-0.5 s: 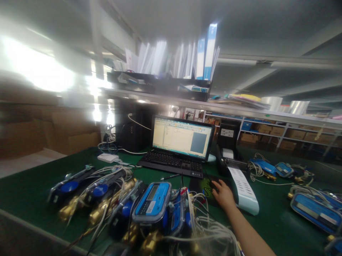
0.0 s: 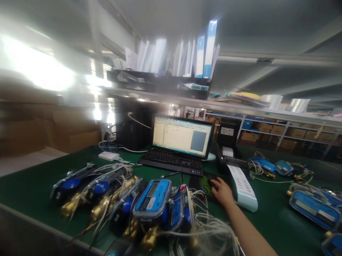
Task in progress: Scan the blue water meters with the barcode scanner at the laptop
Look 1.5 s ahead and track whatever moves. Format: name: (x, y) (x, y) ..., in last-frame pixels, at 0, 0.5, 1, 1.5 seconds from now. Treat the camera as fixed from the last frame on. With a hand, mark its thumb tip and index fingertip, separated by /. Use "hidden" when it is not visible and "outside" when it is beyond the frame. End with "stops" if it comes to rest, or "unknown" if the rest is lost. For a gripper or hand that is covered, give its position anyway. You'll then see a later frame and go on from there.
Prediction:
black computer mouse: (214, 183) (215, 184) (218, 183) (226, 195)
right hand: (215, 188)/(213, 181) (215, 188)/(214, 180) (218, 180)/(218, 173) outside

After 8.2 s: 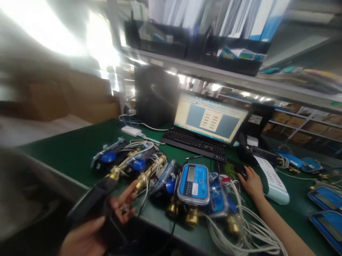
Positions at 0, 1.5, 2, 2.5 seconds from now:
black handheld barcode scanner: (93, 203) hidden hidden (159, 225)

